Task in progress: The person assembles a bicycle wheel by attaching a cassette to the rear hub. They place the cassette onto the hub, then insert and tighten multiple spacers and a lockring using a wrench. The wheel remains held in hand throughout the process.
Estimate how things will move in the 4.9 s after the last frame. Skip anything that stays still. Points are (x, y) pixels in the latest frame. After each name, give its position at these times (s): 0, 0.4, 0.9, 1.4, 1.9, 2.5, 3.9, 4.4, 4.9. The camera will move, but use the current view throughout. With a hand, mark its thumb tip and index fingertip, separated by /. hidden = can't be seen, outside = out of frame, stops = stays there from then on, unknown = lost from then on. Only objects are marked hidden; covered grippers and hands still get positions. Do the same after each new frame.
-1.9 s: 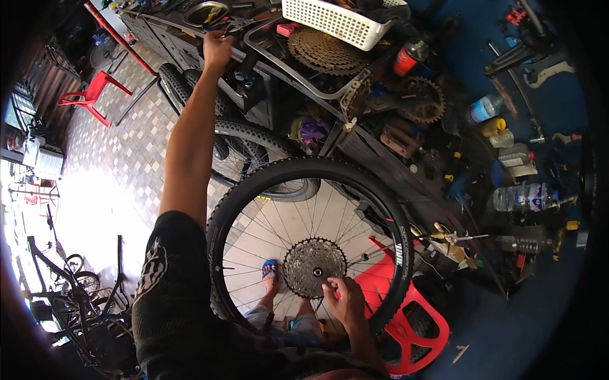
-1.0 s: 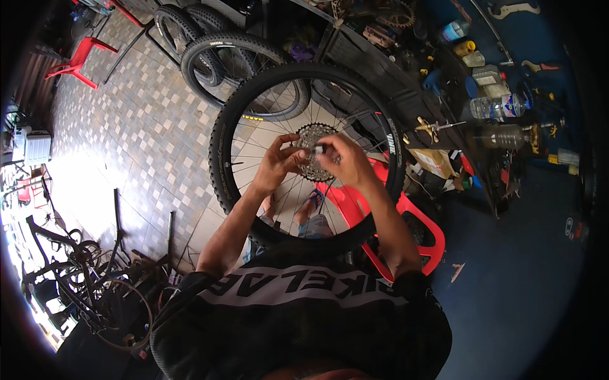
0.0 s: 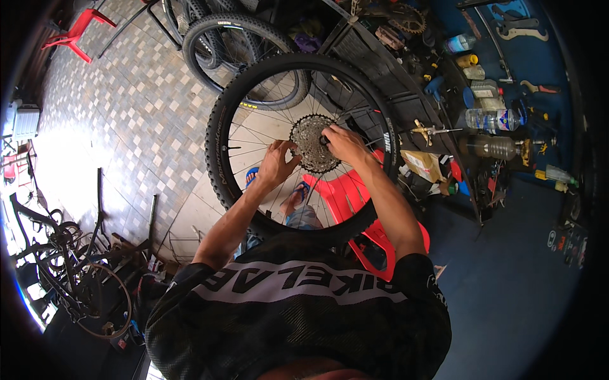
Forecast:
left hand: (299, 158)/(294, 146) (298, 159)/(294, 148) (307, 155)/(304, 144) (322, 150)/(319, 135) (322, 149)/(318, 136) (316, 153)/(313, 132) (280, 117)/(276, 103) outside outside
right hand: (329, 146)/(327, 135) (328, 147)/(329, 135) (328, 146)/(325, 136) (330, 146)/(328, 139) (329, 145)/(327, 139) (326, 145)/(325, 136) (318, 146)/(329, 139) (315, 144)/(327, 157) (309, 153)/(319, 167)

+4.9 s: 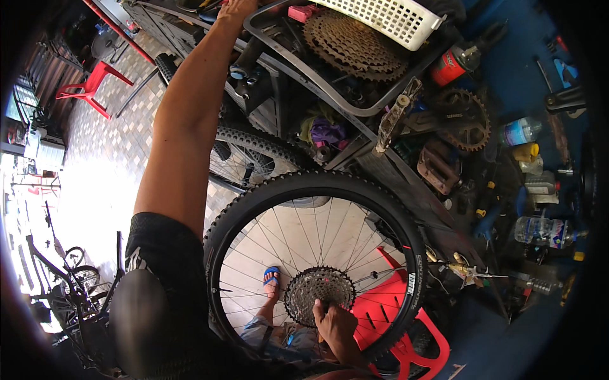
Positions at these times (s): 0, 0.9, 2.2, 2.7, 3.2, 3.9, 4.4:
bicycle wheel with cassette: (315, 277) (315, 291) (320, 292) (316, 290) (317, 290) (321, 291) (323, 289)
adjustable wrench: hidden (237, 243) (356, 293) (352, 288) (346, 311) (339, 312) (337, 320)
left hand: (257, 7)/outside (190, 240)/(205, 235) (325, 296)/(308, 258) (327, 297)/(310, 260) (327, 295)/(312, 261) (328, 292)/(316, 267) (318, 284)/(307, 265)
right hand: (316, 303)/(327, 314) (336, 288)/(345, 299) (345, 296)/(356, 297) (337, 297)/(351, 287) (336, 306)/(335, 310) (325, 298)/(323, 307) (331, 303)/(323, 307)

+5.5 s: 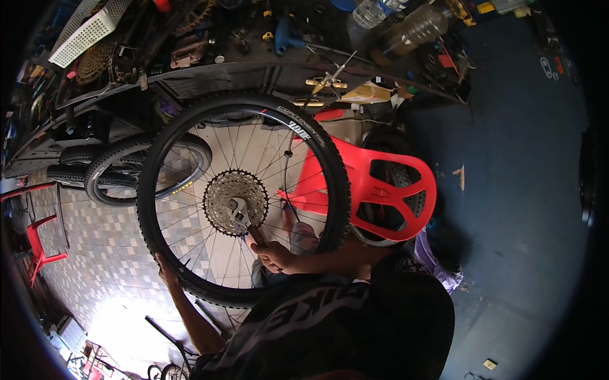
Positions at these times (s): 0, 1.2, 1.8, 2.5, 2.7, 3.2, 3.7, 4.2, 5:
bicycle wheel with cassette: (243, 199) (240, 199) (240, 196) (241, 201) (245, 201) (254, 199) (258, 197) stops
adjustable wrench: (254, 233) (247, 234) (242, 235) (256, 234) (261, 236) (402, 99) (406, 70) (413, 70) hidden
left hand: (156, 252)/(171, 258) (154, 251)/(170, 262) (154, 249)/(172, 260) (239, 207)/(235, 195) (237, 206)/(234, 193) (242, 202)/(233, 190) (246, 203)/(235, 192) (246, 202)/(240, 198) (244, 206)/(240, 200)
right hand: (251, 245)/(263, 249) (243, 247)/(243, 238) (233, 242)/(239, 251) (237, 204)/(239, 213) (241, 210)/(243, 218) (396, 107)/(406, 90) (408, 79)/(411, 65) (416, 84)/(420, 71) (369, 107)/(371, 100)

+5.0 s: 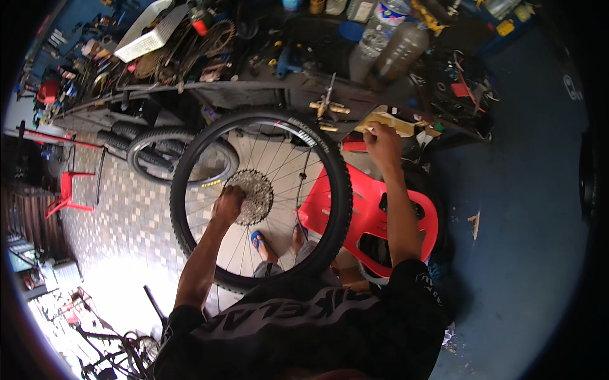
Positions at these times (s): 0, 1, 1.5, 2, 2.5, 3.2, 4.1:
bicycle wheel with cassette: (260, 198) (247, 199) (244, 200) (252, 197) (259, 194) (228, 224) (200, 345)
small cassette lockring tool: hidden (278, 218) (338, 170) (418, 96) hidden hidden hidden
left hand: (243, 200)/(241, 193) (248, 201)/(229, 179) (280, 243)/(280, 242) (214, 233)/(211, 236) (189, 230)/(175, 239) (182, 269)/(191, 273) (186, 328)/(175, 337)
right hand: (366, 131)/(369, 125) (271, 224)/(272, 214) (327, 173)/(333, 165) (414, 98)/(420, 89) (389, 133)/(398, 134) (326, 188)/(335, 193) (216, 213)/(230, 213)

